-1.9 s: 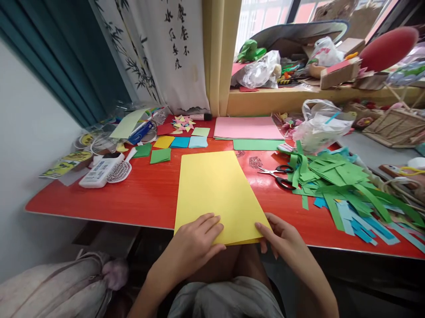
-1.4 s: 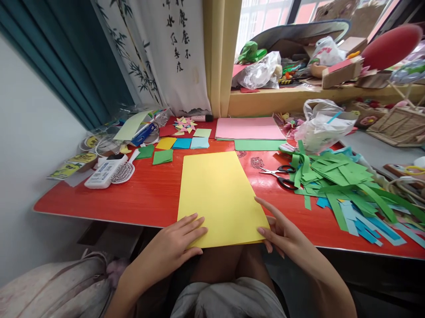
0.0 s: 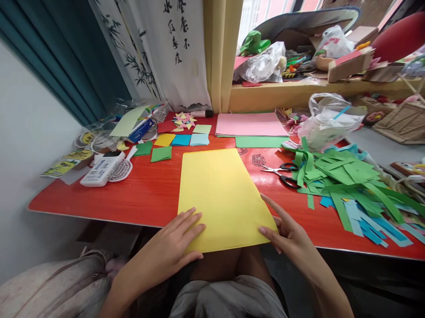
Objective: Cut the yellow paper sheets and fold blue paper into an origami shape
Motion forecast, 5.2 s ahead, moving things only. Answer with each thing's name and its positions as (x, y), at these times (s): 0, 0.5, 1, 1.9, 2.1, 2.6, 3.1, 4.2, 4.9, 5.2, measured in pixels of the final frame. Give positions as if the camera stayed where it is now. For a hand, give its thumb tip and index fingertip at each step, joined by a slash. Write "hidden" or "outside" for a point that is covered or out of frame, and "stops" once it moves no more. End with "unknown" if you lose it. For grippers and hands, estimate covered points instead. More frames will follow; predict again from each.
left hand: (200, 252)/(206, 228) (236, 253)/(234, 226) (240, 252)/(236, 228) (248, 247)/(243, 223) (251, 250)/(244, 222) (249, 250)/(243, 224) (202, 244)/(204, 233) (201, 233)/(208, 234) (265, 204)/(270, 191) (268, 226)/(273, 194)
right hand: (259, 223)/(261, 196) (258, 224)/(260, 196) (257, 225)/(263, 196) (253, 226)/(263, 195) (253, 226)/(262, 196) (254, 225)/(254, 199) (256, 223)/(255, 199) (292, 197)/(268, 221) (266, 209)/(273, 219) (267, 205)/(274, 215)

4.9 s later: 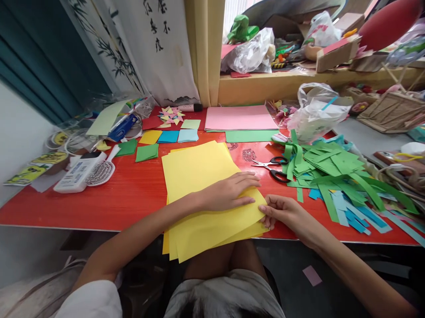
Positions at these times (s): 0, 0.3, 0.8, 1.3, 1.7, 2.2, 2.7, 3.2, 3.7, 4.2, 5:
left hand: (254, 201)/(260, 187) (258, 225)/(263, 190) (262, 215)/(267, 192) (260, 212)/(264, 192) (258, 210)/(265, 192) stops
right hand: (256, 207)/(263, 216) (256, 203)/(264, 212) (261, 195)/(260, 199) (262, 198)/(263, 196) (261, 198)/(261, 196) (260, 198)/(261, 196) (260, 200)/(258, 197) (258, 201)/(258, 199) (259, 202)/(258, 199) (259, 200)/(258, 198) (255, 205)/(257, 199)

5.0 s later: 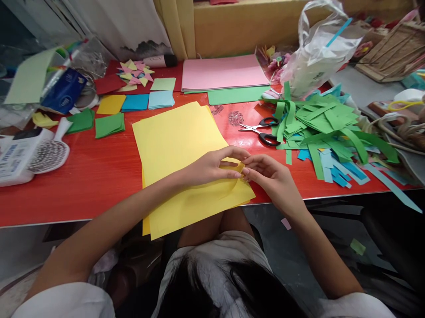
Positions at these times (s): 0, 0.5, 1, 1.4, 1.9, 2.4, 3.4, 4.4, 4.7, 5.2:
left hand: (243, 177)/(251, 160) (243, 176)/(251, 159) (243, 176)/(251, 161) (243, 176)/(251, 161) (245, 177)/(250, 161) (243, 177)/(250, 160) (243, 176)/(251, 162) (243, 176)/(250, 162) (243, 176)/(250, 162) (245, 168)/(248, 161)

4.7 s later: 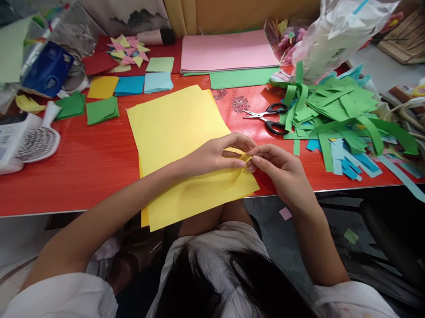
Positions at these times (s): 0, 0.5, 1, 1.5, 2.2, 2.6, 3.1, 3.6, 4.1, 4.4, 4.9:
left hand: (248, 166)/(255, 151) (251, 157)/(254, 150) (251, 158)/(254, 151) (250, 161)/(254, 153) stops

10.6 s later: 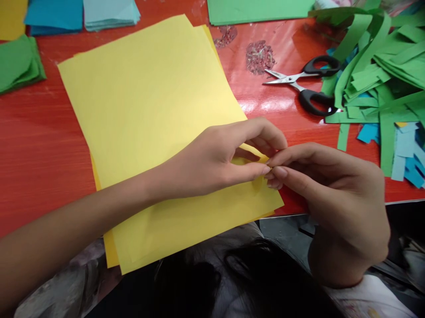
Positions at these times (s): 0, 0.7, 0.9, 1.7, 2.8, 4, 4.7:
yellow paper sheets: (161, 132) (162, 140) (162, 143) (158, 148) (137, 155) (141, 152) (139, 151)
left hand: (275, 170)/(295, 162) (275, 170)/(292, 160) (273, 169)/(291, 159) (274, 172)/(282, 160) (285, 170)/(289, 148) (284, 175)/(287, 153) (284, 170)/(302, 153)
right hand: (271, 172)/(271, 166) (273, 172)/(272, 168) (273, 169)/(268, 168) (275, 169)/(271, 172) (257, 187)/(262, 120) (251, 197)/(253, 133) (269, 183)/(257, 143)

